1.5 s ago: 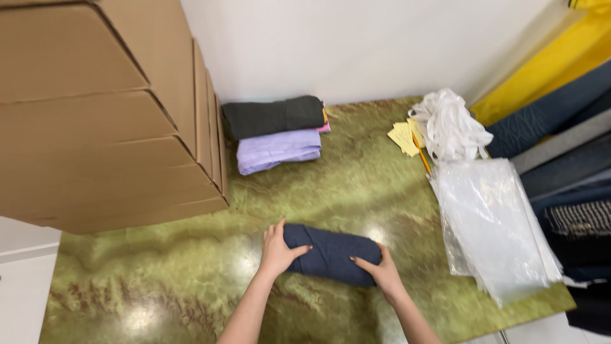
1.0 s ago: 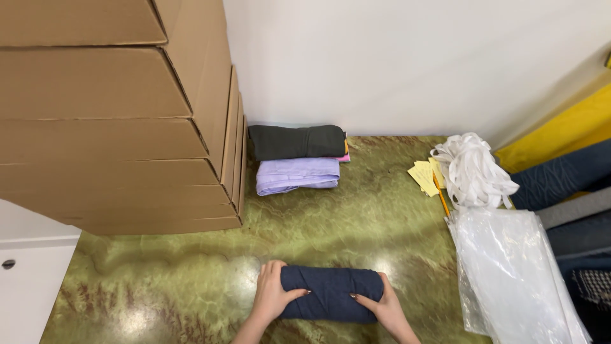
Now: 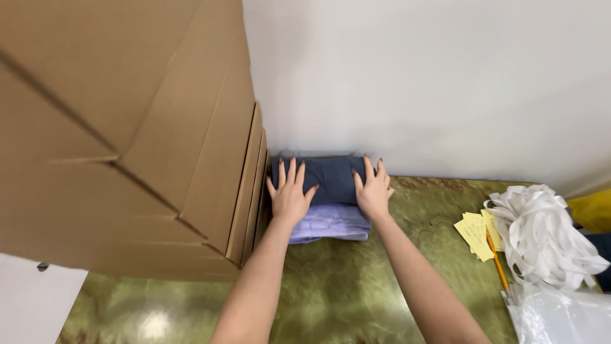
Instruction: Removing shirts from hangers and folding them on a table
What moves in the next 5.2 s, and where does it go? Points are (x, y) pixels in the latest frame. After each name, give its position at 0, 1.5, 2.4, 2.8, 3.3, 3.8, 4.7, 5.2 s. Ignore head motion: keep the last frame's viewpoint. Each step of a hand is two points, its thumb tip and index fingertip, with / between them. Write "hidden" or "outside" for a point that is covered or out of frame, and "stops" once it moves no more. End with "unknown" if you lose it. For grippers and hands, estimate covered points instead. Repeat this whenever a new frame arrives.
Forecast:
left hand: (316, 188)/(303, 164) (331, 252)/(322, 218) outside outside outside unknown
right hand: (354, 173)/(365, 159) (363, 247)/(374, 220) outside outside unknown

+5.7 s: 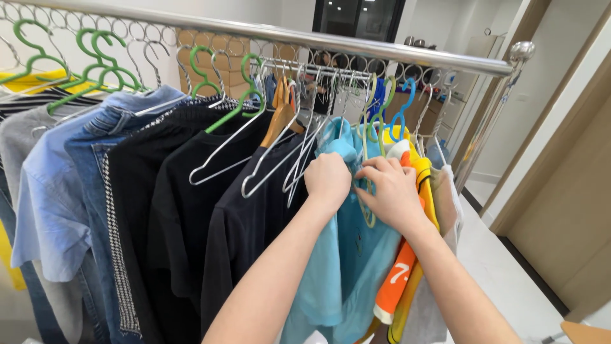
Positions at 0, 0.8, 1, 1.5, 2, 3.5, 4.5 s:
turquoise polo shirt: (323, 248) (318, 233) (311, 287) outside outside outside outside
silver wire hanger: (341, 139) (330, 180) (325, 225) (292, 336) outside outside outside
pale green plastic hanger: (367, 164) (359, 158) (354, 174) stops
left hand: (332, 165)/(334, 180) (320, 222)/(319, 248) (314, 271)/(315, 300) outside outside outside outside
right hand: (360, 194)/(361, 183) (363, 189)/(362, 193) (341, 235)/(342, 237) outside outside outside (341, 297)/outside

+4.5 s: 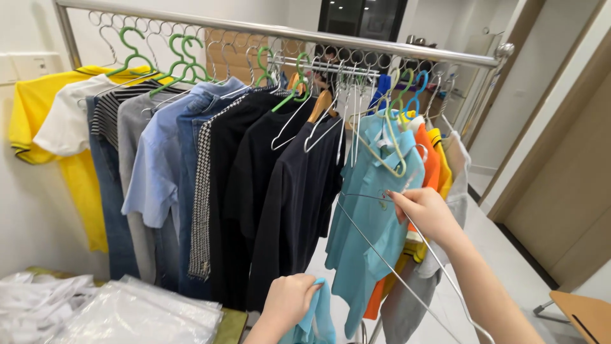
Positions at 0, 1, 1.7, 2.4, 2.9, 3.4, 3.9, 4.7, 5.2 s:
turquoise polo shirt: (313, 320) (345, 233) (324, 265) outside outside outside outside outside outside
silver wire hanger: (406, 250) (380, 123) (369, 127) hidden hidden hidden hidden hidden hidden
left hand: (320, 283)/(307, 293) (343, 211)/(330, 223) (324, 217)/(315, 227) (240, 316)/(243, 319) outside unknown
right hand: (390, 193)/(405, 222) (375, 86)/(381, 106) (381, 94)/(391, 108) outside/(258, 324) outside outside outside outside outside

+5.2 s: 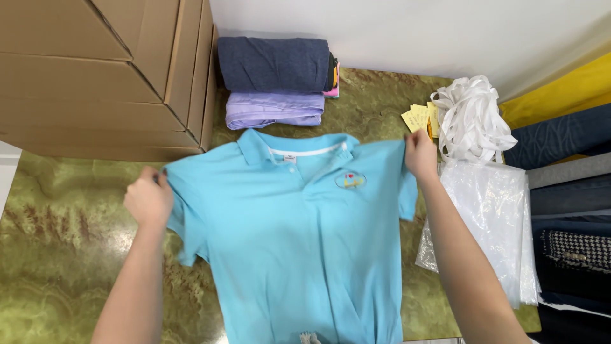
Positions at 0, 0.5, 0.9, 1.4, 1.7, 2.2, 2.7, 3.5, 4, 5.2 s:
turquoise polo shirt: (304, 239) (300, 241) (304, 245) (291, 247) (249, 258) (233, 245) (262, 239) (329, 221) (333, 238) (337, 243)
left hand: (160, 177)/(159, 178) (222, 209)/(203, 192) (223, 215)/(202, 196) (193, 229)/(172, 213) (160, 225)/(163, 213) (162, 226)/(123, 216) (189, 222)/(183, 219) (283, 226)/(275, 222) (333, 285)/(319, 294) (308, 331)/(281, 323)
right hand: (408, 137)/(409, 141) (400, 181)/(409, 167) (419, 170)/(425, 166) (368, 158)/(374, 157) (174, 183)/(179, 172) (256, 176)/(267, 151) (290, 182)/(297, 169) (367, 231)/(371, 221) (358, 303)/(371, 313) (361, 286)/(379, 273)

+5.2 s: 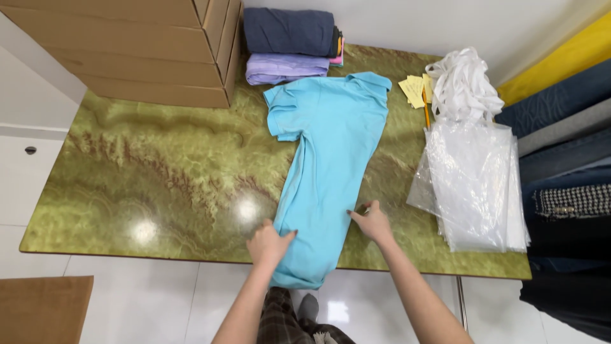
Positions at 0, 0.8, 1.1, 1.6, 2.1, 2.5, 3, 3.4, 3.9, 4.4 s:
turquoise polo shirt: (327, 172) (241, 158) (232, 150) (247, 159) (250, 159) (244, 148) (228, 158) (225, 155) (199, 154) (209, 159)
left hand: (295, 233)/(273, 230) (148, 138)/(129, 122) (187, 161)/(167, 146) (229, 124)/(217, 115) (266, 109)/(245, 98) (278, 114)/(280, 104) (305, 145)/(310, 129) (311, 158)/(318, 142) (252, 158)/(258, 150) (308, 175)/(293, 146)
right hand: (347, 213)/(365, 208) (264, 192)/(264, 186) (321, 137)/(349, 124) (348, 142)/(369, 137) (344, 142)/(360, 141) (342, 138)/(354, 139) (348, 146)/(361, 151) (337, 135)/(348, 140) (264, 152)/(272, 143) (308, 134)/(287, 124)

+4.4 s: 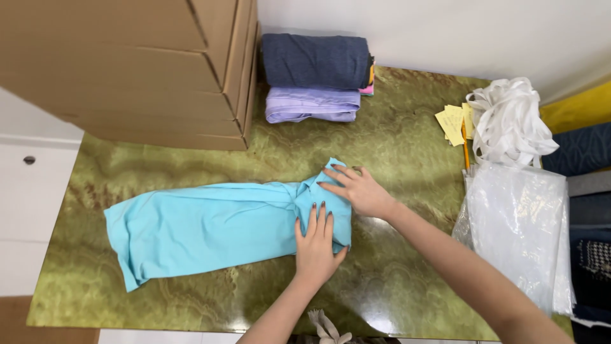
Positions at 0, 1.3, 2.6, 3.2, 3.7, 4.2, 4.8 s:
turquoise polo shirt: (234, 226) (241, 248) (225, 222) (216, 211) (218, 213) (208, 207) (199, 185)
left hand: (346, 246)/(330, 214) (313, 314)/(304, 300) (240, 310)/(241, 259) (235, 269)/(225, 233) (230, 260)/(228, 229) (216, 259)/(212, 218) (200, 223)/(201, 189)
right hand: (344, 193)/(321, 183) (329, 292)/(323, 283) (264, 291)/(260, 256) (256, 262)/(242, 238) (246, 262)/(228, 227) (223, 240)/(234, 217) (216, 217)/(219, 191)

